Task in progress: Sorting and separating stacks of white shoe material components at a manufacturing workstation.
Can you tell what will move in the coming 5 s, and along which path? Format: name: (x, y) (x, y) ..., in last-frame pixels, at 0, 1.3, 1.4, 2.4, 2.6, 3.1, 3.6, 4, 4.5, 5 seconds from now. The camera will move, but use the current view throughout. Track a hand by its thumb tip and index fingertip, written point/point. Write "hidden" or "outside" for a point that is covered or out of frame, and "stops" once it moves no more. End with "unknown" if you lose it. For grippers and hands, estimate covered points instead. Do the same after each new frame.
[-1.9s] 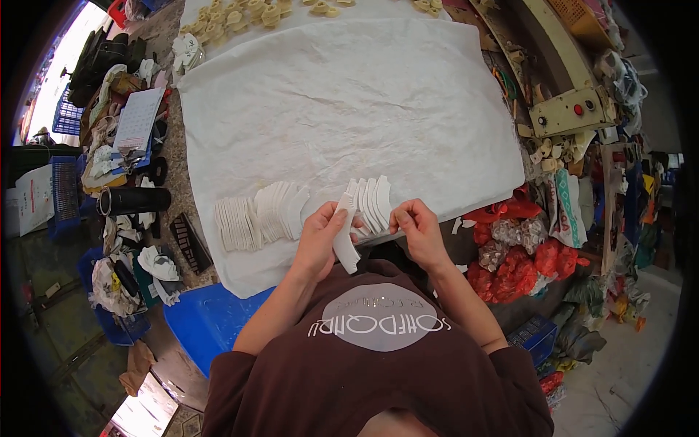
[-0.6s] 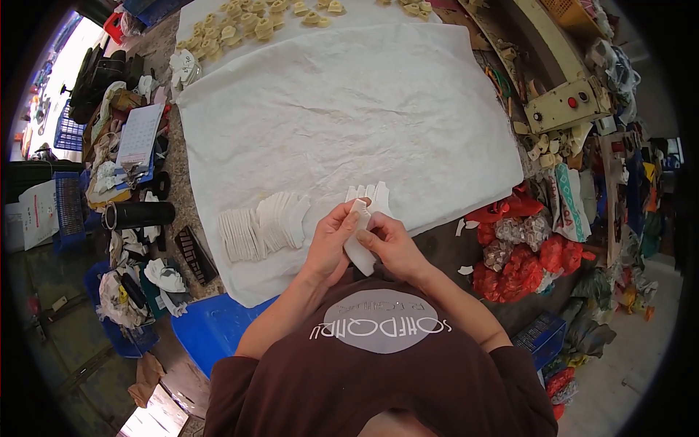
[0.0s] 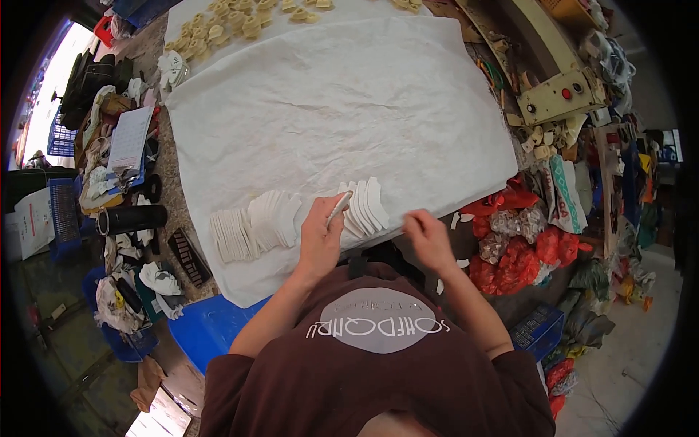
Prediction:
white curved shoe piece: (340, 206) (301, 261) (301, 260) (304, 266) (291, 268) (298, 206) (377, 194) (367, 200) stops
white curved shoe piece: (288, 219) (288, 219) (288, 219) (288, 219) (288, 219) (288, 219) (288, 219) (284, 202) (349, 216) (340, 212)
left hand: (340, 214)/(347, 195) (353, 238)/(359, 208) (353, 238)/(360, 209) (348, 223)/(360, 222) (340, 217)/(356, 220) (283, 191)/(293, 203) (335, 202)/(334, 198) (295, 219)/(290, 205) (349, 226)/(347, 216) (336, 224)/(345, 218)
right hand: (408, 224)/(406, 220) (362, 225)/(365, 233) (362, 226)/(365, 234) (360, 234)/(360, 234) (360, 250)/(363, 247) (431, 264)/(430, 254) (385, 210)/(384, 208) (394, 202)/(395, 195) (353, 215)/(363, 218) (422, 239)/(425, 232)

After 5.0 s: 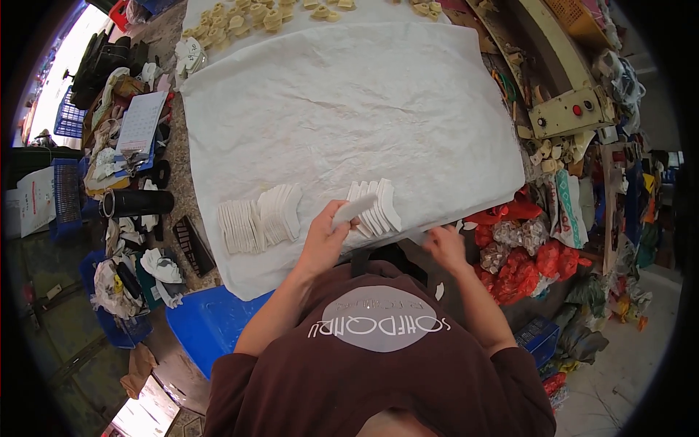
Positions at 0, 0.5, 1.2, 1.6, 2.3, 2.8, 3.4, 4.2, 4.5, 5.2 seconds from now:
white curved shoe piece: (354, 209) (369, 222) (364, 220) (368, 228) (359, 252) (353, 237) (320, 201) (385, 197) stops
white curved shoe piece: (288, 211) (288, 211) (288, 211) (288, 211) (288, 211) (288, 211) (284, 203) (280, 194) (284, 194) (354, 212)
left hand: (348, 222)/(356, 215) (362, 226)/(376, 211) (354, 226)/(362, 196) (357, 229)/(367, 202) (356, 219)/(365, 226) (344, 204)/(357, 212) (302, 182)/(314, 189) (293, 211)/(289, 197) (293, 213)/(291, 199) (345, 226)/(351, 196)
right hand: (428, 243)/(431, 236) (376, 233)/(370, 236) (366, 215)/(364, 218) (368, 219)/(371, 226) (368, 236)/(368, 232) (369, 227)/(369, 214) (446, 261)/(437, 252) (397, 208)/(402, 197) (403, 208)/(407, 196) (357, 213)/(355, 217)

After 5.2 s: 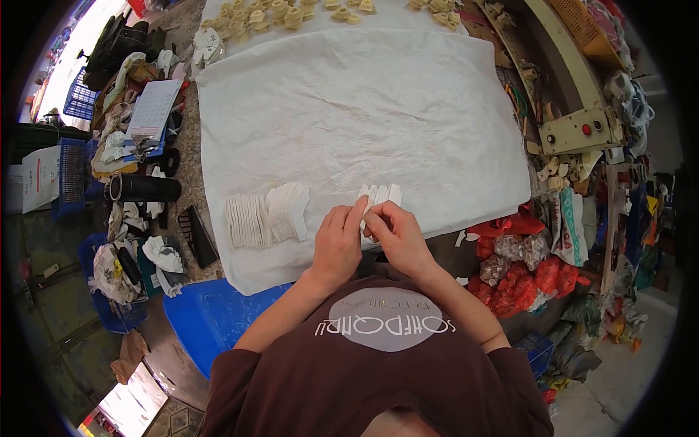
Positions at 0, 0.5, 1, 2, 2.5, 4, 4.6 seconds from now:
white curved shoe piece: (365, 214) (371, 218) (374, 225) (340, 212) (381, 234) (372, 222) (389, 207)
left hand: (355, 228)/(363, 199) (361, 236)/(370, 209) (366, 237)/(372, 215) (327, 190)/(343, 191) (373, 211)/(388, 211) (369, 203)/(370, 203) (365, 223)/(362, 212)
right hand: (368, 216)/(365, 219) (373, 223)/(376, 231) (375, 229)/(377, 237) (442, 275)/(439, 264) (410, 229)/(412, 233) (440, 240)/(442, 234) (392, 215)/(393, 204)

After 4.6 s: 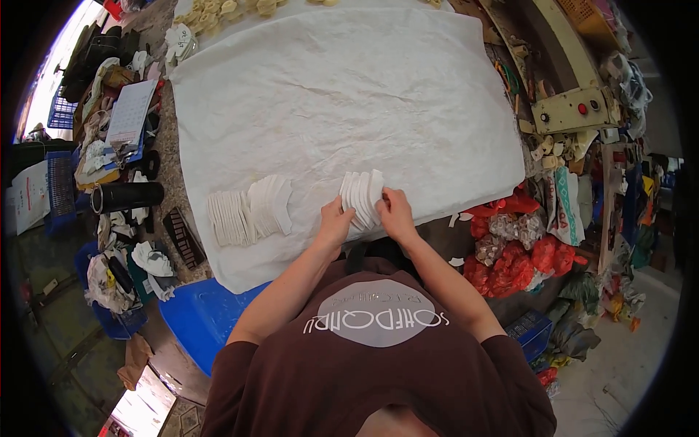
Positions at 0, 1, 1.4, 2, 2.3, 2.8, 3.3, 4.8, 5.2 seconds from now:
white curved shoe piece: (376, 193) (360, 197) (360, 197) hidden hidden hidden hidden hidden hidden
white curved shoe piece: (278, 204) (278, 204) (269, 186) (339, 219) (328, 227) (344, 220) (354, 226) (327, 219) (337, 210)
small stack of white shoe pieces: (362, 199) (346, 198) stops
left hand: (352, 212)/(349, 200) (315, 212)/(300, 189) (291, 206)/(286, 192) (342, 221)/(339, 213) (320, 205)/(335, 197) (339, 221)/(343, 186) (344, 229)/(354, 194) (315, 198)/(330, 205) (313, 186)/(325, 200)
right hand: (380, 201)/(381, 190) (358, 211)/(367, 192) (372, 204)/(377, 192) (354, 212)/(355, 207) (365, 232)/(357, 225) (352, 211)/(349, 210) (357, 216)/(358, 223) (357, 246)/(356, 243) (429, 254)/(430, 240)

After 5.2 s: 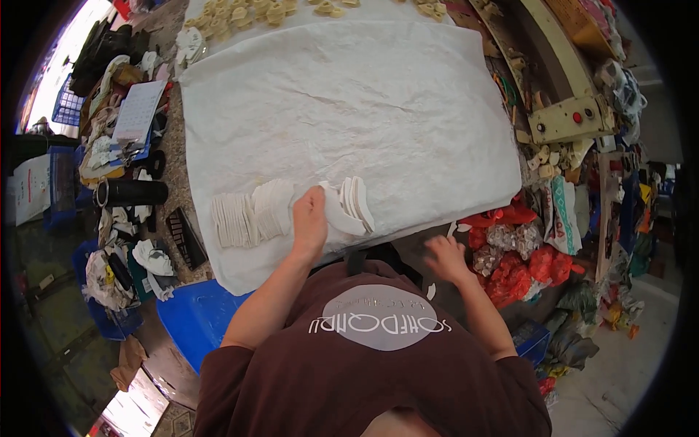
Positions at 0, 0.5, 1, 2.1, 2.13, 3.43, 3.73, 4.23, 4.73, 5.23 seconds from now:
white curved shoe piece: (340, 214) (365, 202) (364, 204) hidden hidden hidden hidden hidden hidden hidden
white curved shoe piece: (277, 204) (277, 204) (267, 188) (346, 234) (347, 234) (368, 228) (368, 221) (348, 240) (326, 214) (361, 215)
left hand: (317, 191)/(327, 205) (299, 206)/(291, 191) (288, 210)/(285, 200) (347, 215)/(359, 201) (345, 212)/(358, 200) (353, 233)/(364, 203) (356, 225)/(368, 212) (343, 212)/(361, 214) (313, 187)/(326, 180) (349, 190)/(357, 194)
right hand: (427, 261)/(428, 247) (371, 208)/(371, 207) (383, 211)/(385, 203) (363, 224)/(370, 231) (367, 228)/(375, 234) (365, 222)/(366, 230) (363, 226)/(364, 231) (357, 238)/(359, 235) (395, 253)/(396, 250) (369, 233)/(370, 223)

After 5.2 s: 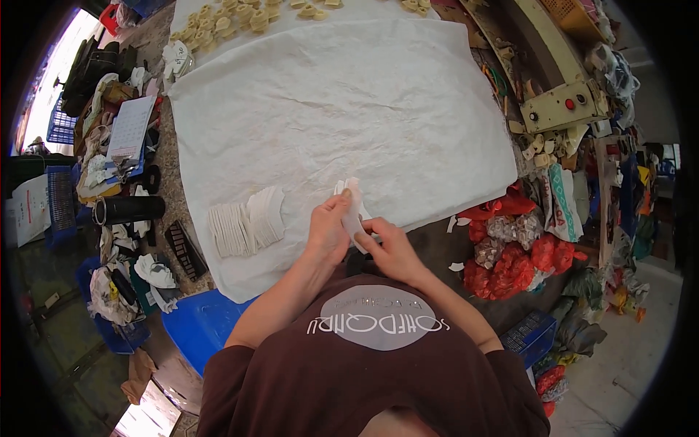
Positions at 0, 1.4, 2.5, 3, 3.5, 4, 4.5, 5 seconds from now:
white curved shoe piece: (353, 220) (353, 197) (353, 197) hidden hidden hidden hidden hidden
white curved shoe piece: (269, 214) (269, 214) (338, 218) (364, 239) (355, 213) (356, 221) (362, 216) (359, 215)
left hand: (342, 193)/(350, 196) (344, 226)/(349, 208) (332, 229)/(326, 227) (354, 244)/(368, 233) (356, 221)/(361, 206) (351, 227)/(355, 199) (352, 230)/(360, 203) (352, 222)/(358, 216)
right hand: (365, 235)/(365, 224) (456, 259)/(464, 249) (358, 219)/(365, 215) (376, 215)/(369, 215) (434, 217)/(435, 212) (363, 215)/(358, 219) (364, 216)/(365, 223) (360, 224)/(361, 227)

